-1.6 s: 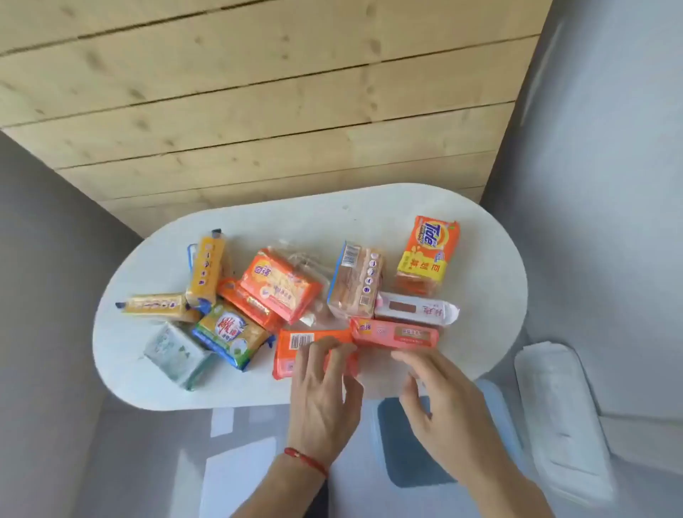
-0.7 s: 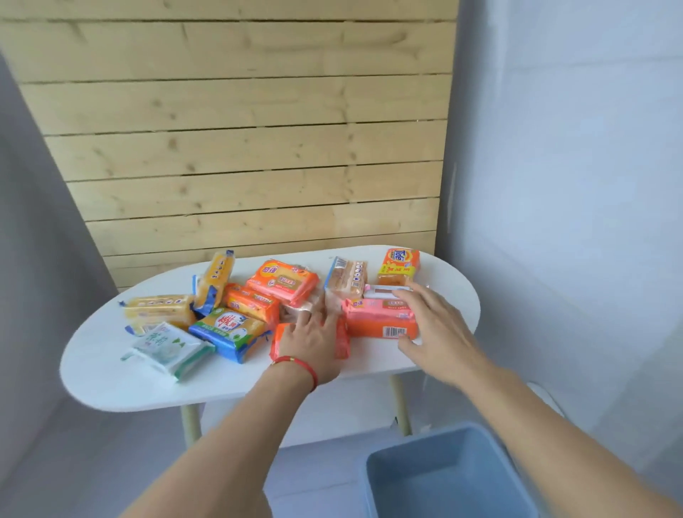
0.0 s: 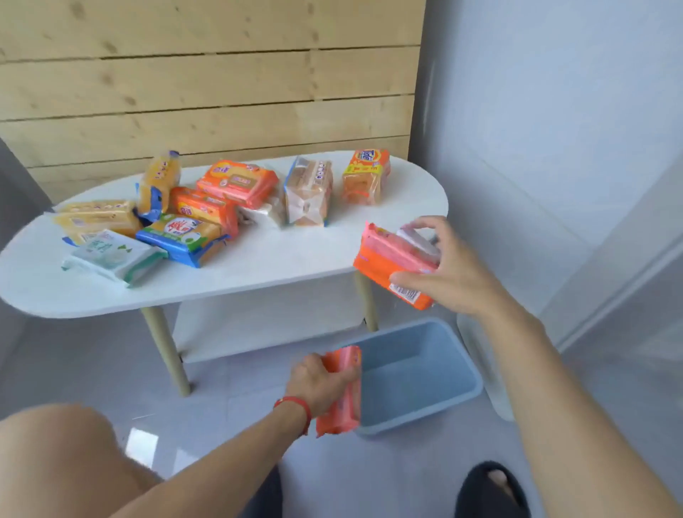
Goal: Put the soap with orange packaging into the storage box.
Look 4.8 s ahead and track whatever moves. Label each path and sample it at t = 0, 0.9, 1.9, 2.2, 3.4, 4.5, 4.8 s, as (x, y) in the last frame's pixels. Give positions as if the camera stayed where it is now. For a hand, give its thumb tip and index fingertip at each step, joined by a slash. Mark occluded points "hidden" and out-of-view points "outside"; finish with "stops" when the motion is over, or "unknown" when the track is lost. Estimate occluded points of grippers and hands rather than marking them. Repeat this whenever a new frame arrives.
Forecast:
orange and pink wrapped soap bar: (339, 390) (338, 446) (296, 426) (289, 426) (304, 434) (404, 445) (395, 455)
orange and pink wrapped soap bar: (393, 268) (387, 428) (358, 441) (348, 447) (333, 446) stops
white and pink wrapped soap bar: (419, 242) (399, 468) (323, 429) (320, 427) (374, 444) (360, 452) (360, 452)
left hand: (359, 359)/(340, 377) (354, 408)/(321, 414) (320, 403)/(290, 386) (319, 402)/(289, 384) (321, 413)/(293, 402) (313, 419)/(304, 400) (312, 417)/(304, 400)
right hand: (393, 279)/(408, 230) (393, 417)/(391, 424) (363, 452)/(362, 451) (355, 457)/(358, 454) (378, 444)/(384, 428) (414, 443)/(413, 434) (406, 460)/(402, 458)

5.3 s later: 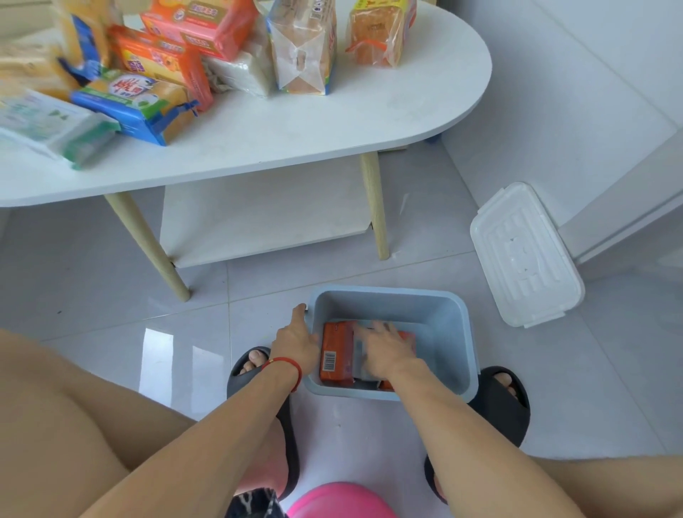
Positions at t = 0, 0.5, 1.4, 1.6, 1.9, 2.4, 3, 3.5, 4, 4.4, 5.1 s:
orange and pink wrapped soap bar: (200, 21) (200, 21) (200, 21) (200, 21) (206, 26) (292, 121) (394, 334) (339, 354) (335, 359) stops
orange and pink wrapped soap bar: (161, 63) (161, 63) (161, 63) (161, 63) (161, 62) (173, 65) (330, 326) (296, 329) (347, 325) (374, 352) (370, 358)
left hand: (319, 328)/(306, 304) (317, 329)/(308, 305) (145, 102)/(140, 72) (177, 92)/(167, 49) (185, 68)/(172, 54) (177, 69)/(154, 62) (319, 328)/(303, 309) (284, 343)/(271, 322) (340, 342)/(329, 318) (316, 340)/(306, 318) (312, 350)/(304, 317)
right hand: (369, 357)/(359, 325) (360, 362)/(344, 326) (208, 83)/(191, 43) (199, 49)/outside (205, 64)/(230, 12) (278, 164)/(316, 120) (379, 327)/(392, 330) (350, 355)/(350, 348) (356, 313)/(347, 321) (381, 350)/(378, 349) (389, 371)/(405, 342)

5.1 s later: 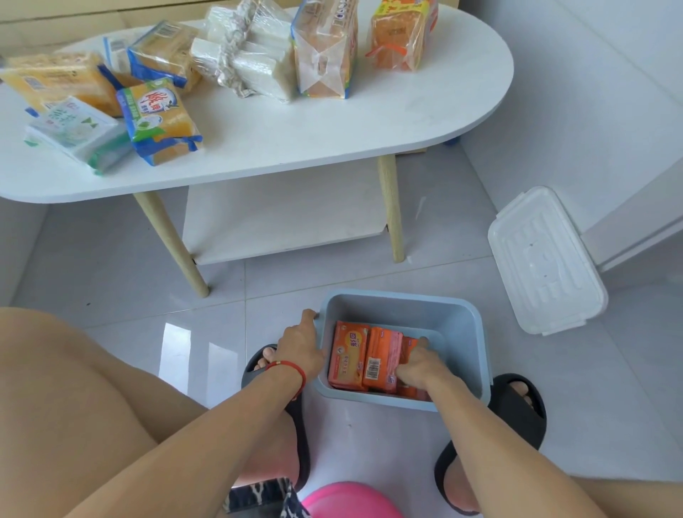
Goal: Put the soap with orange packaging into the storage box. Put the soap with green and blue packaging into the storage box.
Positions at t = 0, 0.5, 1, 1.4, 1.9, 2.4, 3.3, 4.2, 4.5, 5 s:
white and green wrapped soap bar: (78, 135) (78, 135) (78, 135) (60, 117) (120, 176) (365, 299) (353, 323) (361, 324) (356, 327) (360, 332)
left hand: (325, 348)/(318, 316) (320, 357)/(317, 314) (248, 230)/(252, 208) (124, 160)/(116, 128) (133, 175)/(73, 151) (347, 305)/(327, 279) (320, 344)/(319, 313) (324, 349)/(320, 309) (325, 350)/(319, 310) (324, 355)/(319, 319)
right hand: (401, 373)/(418, 345) (354, 358)/(349, 323) (288, 279)/(288, 293) (167, 154)/(138, 105) (172, 174)/(170, 176) (356, 293)/(360, 288) (376, 340)/(352, 307) (376, 351)/(356, 321) (376, 357)/(354, 325) (380, 349)/(362, 324)

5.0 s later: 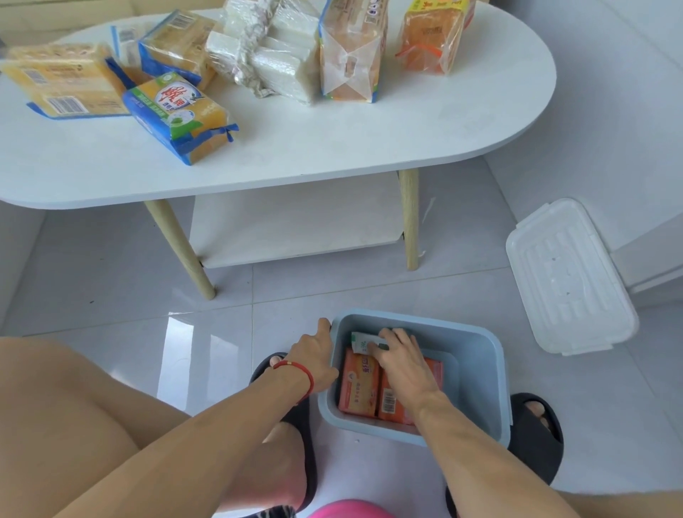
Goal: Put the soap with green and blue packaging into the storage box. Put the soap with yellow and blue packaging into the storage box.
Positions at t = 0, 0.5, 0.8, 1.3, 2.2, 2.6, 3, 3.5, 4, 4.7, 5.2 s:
green, blue and yellow soap pack: (179, 116) (179, 116) (179, 116) (179, 116) (190, 108) (179, 120) (200, 145) (427, 354) (427, 391) (430, 396) (430, 396)
yellow and blue soap pack: (179, 44) (179, 44) (179, 44) (179, 44) (179, 44) (179, 44) (179, 44) (179, 44) (179, 44) (179, 44) (192, 51)
yellow and blue soap pack: (66, 80) (66, 80) (66, 80) (66, 80) (66, 80) (66, 80) (66, 80) (66, 80) (66, 80) (66, 80) (26, 74)
left hand: (335, 370)/(331, 331) (337, 371)/(334, 332) (339, 373)/(334, 332) (339, 375)/(333, 333) (170, 108)/(177, 105) (159, 105)/(127, 84) (176, 126)/(150, 89) (351, 326)/(349, 296) (342, 354)/(337, 320) (180, 65)/(178, 43) (67, 96)/(76, 69)
right hand: (392, 364)/(374, 337) (397, 369)/(391, 341) (409, 369)/(398, 336) (401, 392)/(399, 362) (191, 130)/(195, 106) (168, 122)/(191, 98) (202, 164)/(202, 130) (401, 361)/(428, 336) (407, 410)/(433, 375) (229, 112)/(208, 104) (137, 66)/(151, 28)

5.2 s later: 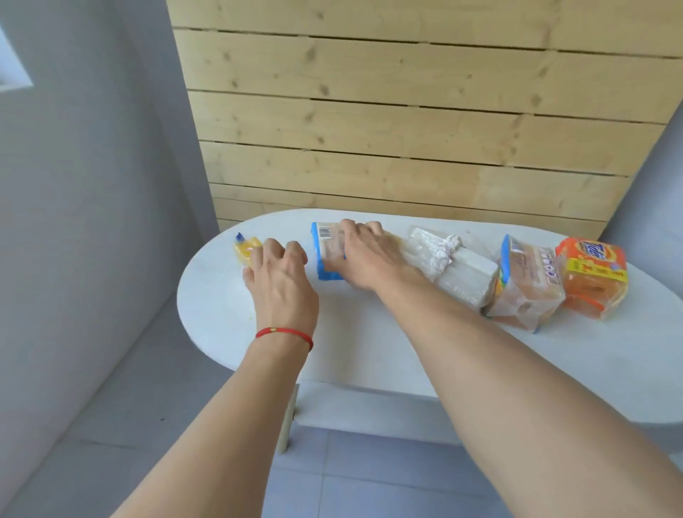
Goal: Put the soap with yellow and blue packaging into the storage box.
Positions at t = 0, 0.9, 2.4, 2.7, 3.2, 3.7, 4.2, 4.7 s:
yellow and blue soap pack: (368, 251) (361, 308) outside outside outside outside outside outside
yellow and blue soap pack: (259, 256) (285, 313) outside outside outside outside outside outside
left hand: (286, 280)/(298, 262) (302, 318)/(274, 305) outside outside outside outside outside outside
right hand: (331, 259)/(347, 233) (355, 342)/(358, 293) outside outside outside outside outside outside

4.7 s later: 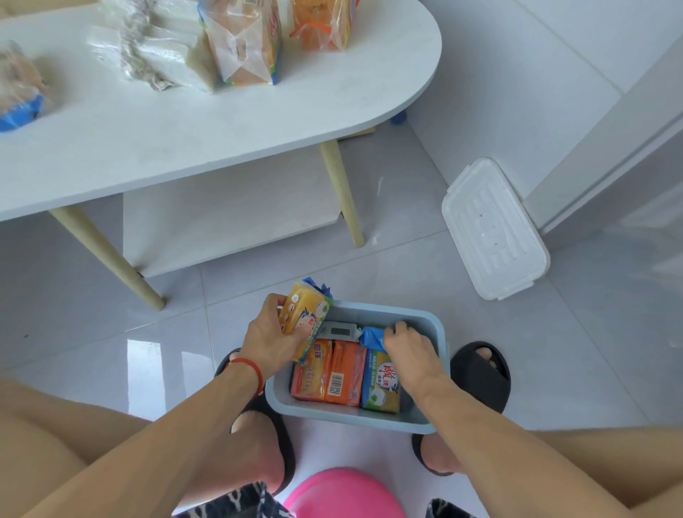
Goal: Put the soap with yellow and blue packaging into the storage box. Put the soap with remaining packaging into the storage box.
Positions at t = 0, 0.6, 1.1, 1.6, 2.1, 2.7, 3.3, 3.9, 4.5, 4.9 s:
yellow and blue soap pack: (304, 315) (315, 318) (422, 377) (415, 378) (411, 370) (407, 374) (371, 381) hidden hidden hidden
orange Tide soap pack: (322, 21) (322, 21) (322, 21) (322, 21) (322, 21) (322, 21) (322, 21) (322, 21) (318, 3) (347, 64)
clear-wrapped tan soap multipack: (242, 38) (242, 38) (242, 38) (242, 38) (242, 38) (242, 38) (242, 38) (242, 38) (242, 38) (278, 50)
left hand: (311, 321)/(293, 300) (322, 326)/(305, 306) (331, 329)/(333, 318) (292, 349)/(280, 325) (288, 347)/(280, 327) (293, 350)/(283, 329) (258, 301)/(232, 283) (110, 68)/(74, 36) (265, 57)/outside (282, 23)/(258, 2)
right hand: (402, 356)/(391, 329) (375, 374)/(365, 329) (407, 369)/(428, 367) (407, 370)/(409, 359) (401, 394)/(403, 380) (374, 392)/(389, 392) (279, 236)/(265, 238) (175, 75)/outside (305, 25)/(302, 36) (335, 81)/(371, 16)

